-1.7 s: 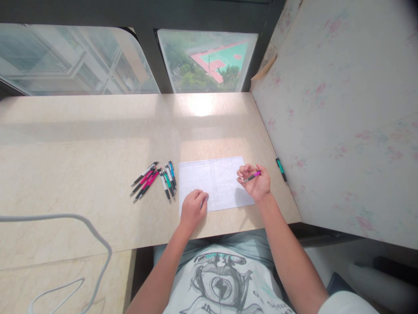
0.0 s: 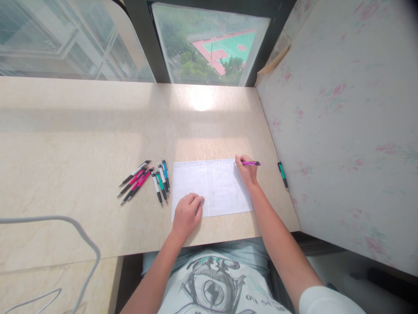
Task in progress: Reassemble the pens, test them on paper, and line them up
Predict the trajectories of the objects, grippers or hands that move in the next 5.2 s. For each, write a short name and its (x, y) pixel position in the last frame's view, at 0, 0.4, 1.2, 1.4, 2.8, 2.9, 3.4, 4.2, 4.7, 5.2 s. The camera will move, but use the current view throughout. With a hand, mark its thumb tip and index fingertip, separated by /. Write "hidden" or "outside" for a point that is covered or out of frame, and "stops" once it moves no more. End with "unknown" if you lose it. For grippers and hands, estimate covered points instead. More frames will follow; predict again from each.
magenta pen: (248, 163) (249, 163) (262, 166) (262, 173) (258, 173) (264, 174) (271, 178) (280, 174) (279, 174) (276, 173)
right hand: (238, 157)/(241, 167) (239, 157)/(241, 166) (259, 156)/(248, 162) (263, 165)/(259, 160) (257, 174)/(257, 170) (263, 175)/(262, 172) (272, 180)/(270, 178) (281, 174)/(281, 174) (282, 177)/(281, 177) (277, 178)/(279, 177)

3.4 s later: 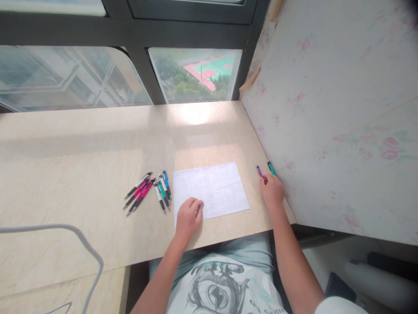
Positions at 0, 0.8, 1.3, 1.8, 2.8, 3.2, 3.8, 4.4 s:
magenta pen: (262, 176) (269, 172) (269, 172) (267, 172) (270, 174) stops
white pen barrel: (158, 193) (158, 193) (158, 193) (158, 193) (158, 193) (157, 195) (155, 193) (196, 208)
black pen grip section: (162, 205) (162, 205) (162, 205) (162, 205) (162, 205) hidden hidden (212, 208)
left hand: (199, 208)/(204, 208) (199, 208)/(204, 207) (199, 208)/(203, 207) (199, 207)/(203, 207) (200, 209)/(205, 206) (159, 203)/(156, 199) (157, 202)/(156, 199) (205, 210)/(202, 208)
right hand: (264, 178)/(263, 177) (271, 172)/(272, 173) (273, 175)/(272, 175) (269, 176)/(271, 176) (242, 190)/(240, 189) (236, 195)/(233, 194) (236, 194)/(233, 193) (218, 205)/(212, 203)

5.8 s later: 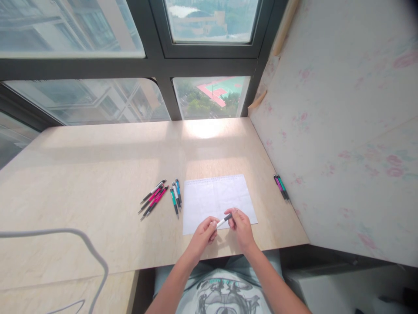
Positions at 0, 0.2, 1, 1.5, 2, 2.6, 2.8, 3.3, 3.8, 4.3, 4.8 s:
white pen barrel: (220, 223) (217, 224) (219, 221) (221, 218) (214, 210) (214, 214) (212, 215) (207, 208) stops
black pen grip section: (229, 216) (228, 217) (230, 212) (234, 213) (232, 208) (229, 215) (227, 216) (224, 209) stops
left hand: (218, 222)/(221, 226) (220, 225)/(223, 226) (219, 224)/(221, 220) (222, 220)/(224, 221) (213, 209)/(218, 208) (217, 215)/(219, 212) (215, 215)/(218, 214) (207, 207)/(211, 207) (209, 209)/(212, 209) stops
right hand: (233, 209)/(225, 215) (233, 208)/(225, 214) (229, 209)/(225, 216) (233, 211)/(229, 215) (231, 206)/(227, 208) (229, 219)/(226, 225) (227, 218)/(225, 227) (221, 211)/(222, 209) (227, 211)/(226, 210) (228, 207)/(227, 215) (229, 207)/(229, 219)

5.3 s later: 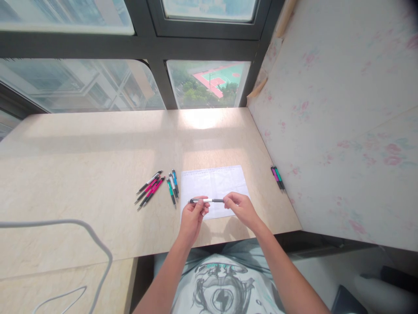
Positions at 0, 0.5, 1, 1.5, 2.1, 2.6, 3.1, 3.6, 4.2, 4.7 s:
white pen barrel: (202, 201) (202, 201) (197, 199) (191, 199) (203, 201) (203, 201) (187, 199) (189, 199) (200, 203) (196, 202)
black pen grip section: (219, 201) (219, 201) (223, 197) (230, 190) (228, 191) (227, 194) (229, 193) (230, 195) (219, 201) (228, 189)
left hand: (203, 200)/(206, 198) (202, 200)/(206, 199) (199, 199)/(202, 198) (191, 199)/(193, 198) (205, 201)/(208, 198) (205, 201)/(207, 196) (186, 200)/(190, 197) (190, 199)/(193, 197) (200, 202)/(203, 201) (196, 202)/(198, 200)
right hand: (225, 199)/(225, 206) (224, 199)/(222, 204) (228, 199)/(226, 198) (236, 193)/(234, 191) (235, 193)/(234, 192) (233, 195)/(232, 194) (237, 195)/(235, 194) (238, 196)/(236, 194) (227, 202)/(223, 202) (235, 194)/(233, 192)

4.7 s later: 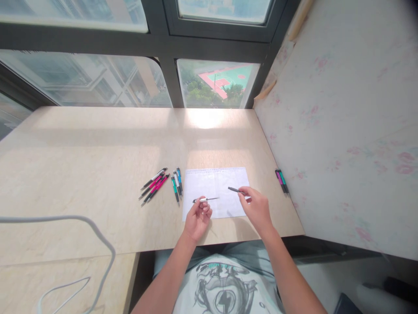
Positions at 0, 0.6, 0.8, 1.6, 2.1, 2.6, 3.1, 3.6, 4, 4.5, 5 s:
black pen grip section: (234, 189) (231, 181) (230, 182) (230, 181) (232, 181) (233, 180) (233, 181) (225, 181) stops
thin ink refill: (213, 199) (216, 201) (216, 202) (221, 203) (220, 201) (217, 200) (214, 198) (216, 199) (219, 199) (219, 192) (214, 185)
right hand: (240, 195)/(237, 192) (233, 186)/(235, 188) (232, 188)/(236, 187) (232, 187)/(234, 188) (233, 186)/(235, 187) (234, 186)/(236, 187) (232, 185)/(235, 186) (226, 194)/(223, 192) (227, 202)/(223, 203) (234, 199)/(231, 201) (226, 192)/(224, 194)

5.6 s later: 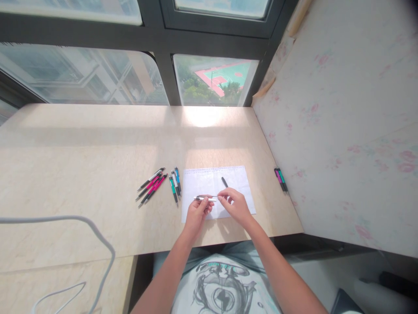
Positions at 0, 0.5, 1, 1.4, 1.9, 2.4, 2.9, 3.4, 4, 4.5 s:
white pen barrel: (204, 199) (194, 199) (198, 199) (199, 199) (201, 200) (199, 200) (197, 199) (202, 189) (208, 187) (208, 187)
thin ink refill: (208, 196) (203, 195) (209, 197) (217, 190) (217, 186) stops
small pen spring: (218, 196) (224, 187) (223, 186) (222, 186) (222, 186) (222, 186) (212, 187) stops
left hand: (209, 198)/(211, 198) (198, 196)/(200, 196) (203, 197)/(205, 198) (203, 198)/(205, 198) (203, 199)/(205, 199) (202, 198)/(203, 198) (200, 197)/(202, 197) (205, 190)/(201, 193) (202, 197)/(200, 203) (204, 208)/(202, 213)
right hand: (221, 198)/(219, 200) (226, 189)/(223, 189) (220, 194)/(217, 193) (224, 198)/(225, 203) (230, 201)/(228, 201) (229, 205)/(228, 206) (214, 190)/(211, 188) (235, 201)/(231, 197) (240, 201)/(235, 201) (242, 200)/(238, 201)

